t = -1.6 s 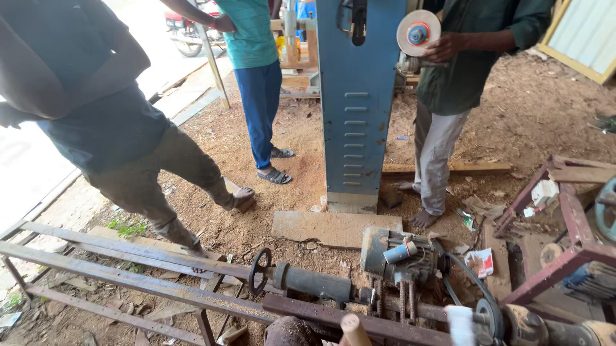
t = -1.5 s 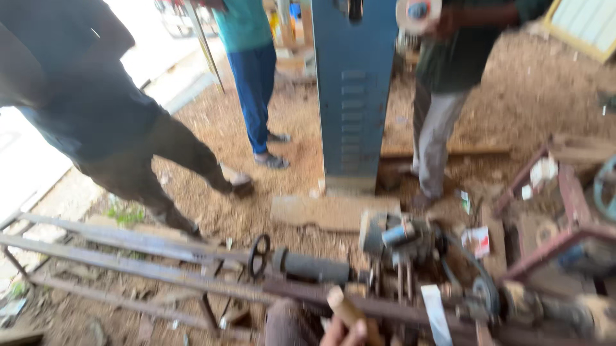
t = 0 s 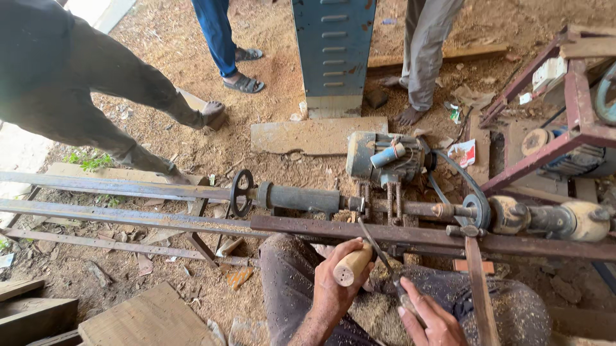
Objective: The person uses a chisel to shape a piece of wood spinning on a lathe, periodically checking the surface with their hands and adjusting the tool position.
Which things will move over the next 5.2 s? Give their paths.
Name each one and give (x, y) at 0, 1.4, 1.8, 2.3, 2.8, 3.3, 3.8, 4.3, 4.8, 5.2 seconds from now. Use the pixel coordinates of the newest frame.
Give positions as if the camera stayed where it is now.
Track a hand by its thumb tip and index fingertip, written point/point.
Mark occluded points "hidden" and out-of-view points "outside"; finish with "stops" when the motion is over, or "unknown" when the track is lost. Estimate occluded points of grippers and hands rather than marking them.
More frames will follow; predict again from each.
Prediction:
wooden handle with dark ferrule: (353, 262) (356, 273) (352, 267) (351, 268) (355, 279) (345, 280) (369, 277) (353, 274) (354, 273) (351, 278)
flat chisel with wooden grip: (395, 279) (399, 279) (403, 276) (415, 289) (399, 292) (413, 310) (419, 265) (403, 295) (397, 285) (399, 287)
left hand: (372, 263)/(359, 242) (371, 270)/(361, 246) (369, 270)/(362, 247) (367, 272)/(355, 251) (371, 276)/(361, 257) (364, 283)/(354, 266) (389, 298)/(383, 269) (371, 281)/(358, 257) (367, 277)/(357, 255) (367, 275)/(352, 252)
right hand: (406, 308)/(406, 275) (409, 306)/(413, 277) (412, 305)/(418, 279) (417, 329)/(422, 301) (410, 322)/(414, 294) (412, 327)/(419, 300) (418, 294)/(410, 273) (404, 325)/(413, 289) (405, 314)/(411, 281) (403, 316)/(412, 288)

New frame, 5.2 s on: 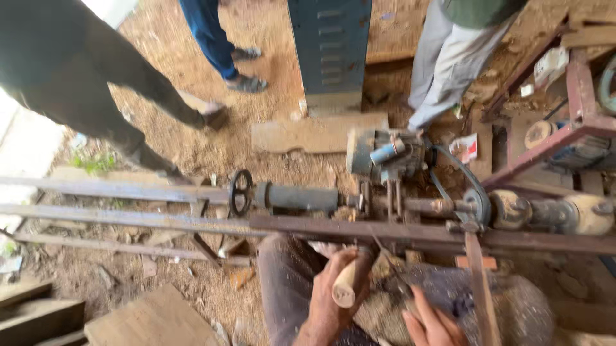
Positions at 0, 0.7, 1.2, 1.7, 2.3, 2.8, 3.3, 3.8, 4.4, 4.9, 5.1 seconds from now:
wooden handle with dark ferrule: (353, 277) (354, 283) (353, 277) (357, 277) (347, 275) (355, 283) (332, 274) (346, 273) (348, 292) (351, 283) (346, 268)
flat chisel with wooden grip: (403, 285) (411, 301) (395, 292) (418, 266) (418, 294) (395, 301) (407, 283) (414, 311) (408, 311) (394, 309) (412, 305)
left hand: (369, 273)/(354, 251) (368, 272)/(357, 251) (370, 276)/(360, 254) (383, 290)/(374, 274) (373, 275)/(357, 256) (373, 278)/(358, 259) (356, 273)/(336, 249) (363, 273)/(345, 254) (359, 280)/(353, 260) (362, 280)/(362, 261) (360, 270)/(346, 248)
right hand: (407, 314)/(416, 286) (412, 315)/(423, 290) (406, 321)/(417, 297) (407, 298)/(406, 274) (413, 327)/(419, 298) (407, 326)/(412, 303) (410, 313)/(412, 290) (411, 324)/(417, 298) (408, 328)/(417, 306) (400, 329)/(406, 308) (404, 327)/(414, 303)

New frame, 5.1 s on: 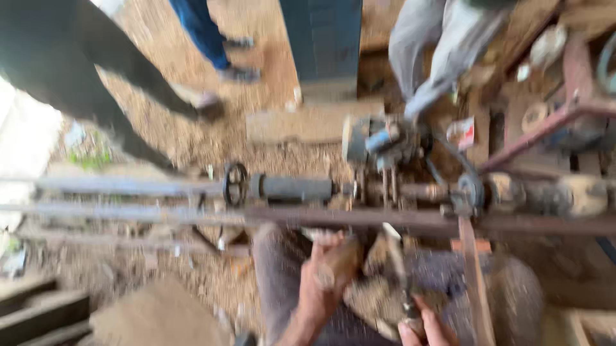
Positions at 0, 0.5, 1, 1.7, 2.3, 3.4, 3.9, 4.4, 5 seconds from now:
wooden handle with dark ferrule: (338, 264) (334, 272) (350, 275) (354, 284) (348, 278) (355, 313) hidden hidden (353, 288)
flat chisel with wooden grip: (407, 298) (394, 290) (399, 253) (407, 254) (394, 295) (428, 252) (420, 250) (412, 247) (388, 289)
left hand: (352, 266)/(337, 245) (354, 278)/(338, 254) (339, 272)/(359, 274) (371, 297)/(364, 269) (368, 279)/(357, 258) (347, 291)/(347, 268) (326, 275)/(320, 251) (345, 282)/(338, 254) (369, 287)/(360, 259)
right hand: (400, 319)/(408, 296) (394, 297)/(398, 283) (384, 300)/(392, 266) (399, 282)/(397, 275) (400, 322)/(402, 288) (400, 276)/(405, 259) unknown

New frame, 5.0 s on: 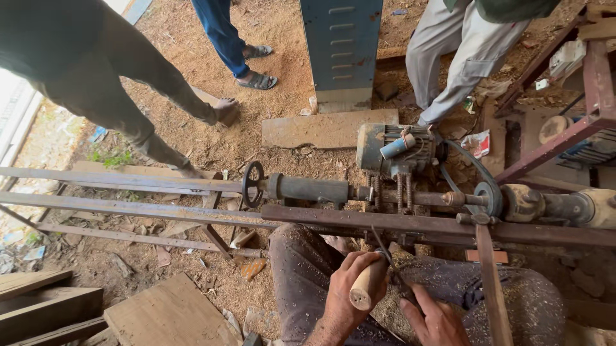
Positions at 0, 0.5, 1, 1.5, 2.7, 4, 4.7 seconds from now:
wooden handle with dark ferrule: (370, 281) (363, 276) (358, 277) (357, 272) (345, 264) (355, 274) (363, 280)
flat chisel with wooden grip: (401, 285) (419, 309) (415, 291) (416, 309) (423, 285) (405, 303) (418, 280)
left hand: (386, 281)/(378, 253) (378, 282)/(371, 254) (377, 282)/(370, 248) (372, 282)/(366, 250) (362, 276)/(359, 259) (377, 271)/(365, 259) (378, 286)/(373, 264)
right hand: (407, 298)/(408, 283) (411, 320)/(408, 306) (418, 306)/(419, 297) (416, 324)/(416, 312) (410, 304)/(413, 298) (408, 319)/(410, 311) (406, 296)/(406, 284)

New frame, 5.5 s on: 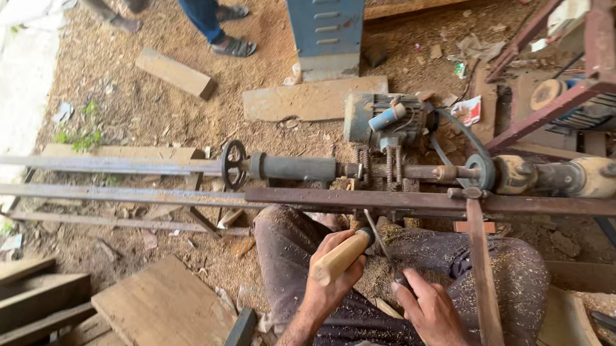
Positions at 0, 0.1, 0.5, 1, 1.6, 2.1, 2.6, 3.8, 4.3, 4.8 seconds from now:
wooden handle with dark ferrule: (343, 256) (344, 258) (346, 258) (348, 259) (343, 251) (342, 264) (338, 251) (337, 256) (339, 269) (340, 260)
flat chisel with wooden grip: (396, 271) (397, 275) (407, 285) (387, 272) (412, 288) (390, 273) (405, 287) (405, 292) (396, 274) (403, 293)
right hand: (398, 282)/(397, 283) (400, 288)/(398, 282) (404, 297)/(402, 282) (398, 289)/(400, 280) (398, 297)/(396, 291) (393, 286)/(398, 277) (398, 296)/(395, 284) (400, 296)/(401, 293) (395, 284)/(397, 281) (393, 294)/(397, 287)

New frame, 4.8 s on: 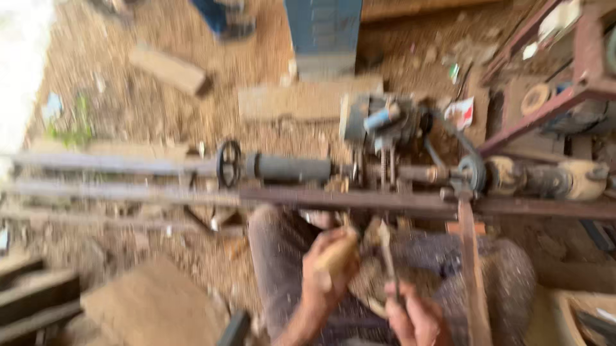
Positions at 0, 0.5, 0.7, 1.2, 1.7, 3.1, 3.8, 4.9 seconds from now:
wooden handle with dark ferrule: (336, 259) (340, 284) (334, 264) (330, 279) (348, 259) (357, 261) (353, 264) (347, 262)
flat chisel with wooden grip: (398, 292) (396, 276) (385, 287) (402, 273) (407, 260) (397, 273) (403, 273) (396, 269)
left hand: (351, 261)/(347, 240) (361, 267)/(349, 245) (357, 256)/(347, 236) (359, 279)/(351, 258) (353, 258)/(365, 253) (350, 246)/(381, 268) (360, 280)/(359, 249) (367, 262)/(356, 237)
right hand: (388, 293)/(391, 287) (391, 284)/(390, 277) (388, 289)/(387, 285) (393, 277)/(394, 289) (388, 281)/(390, 257) (394, 275)/(379, 273) (399, 270)/(387, 266) (397, 278)/(397, 273)

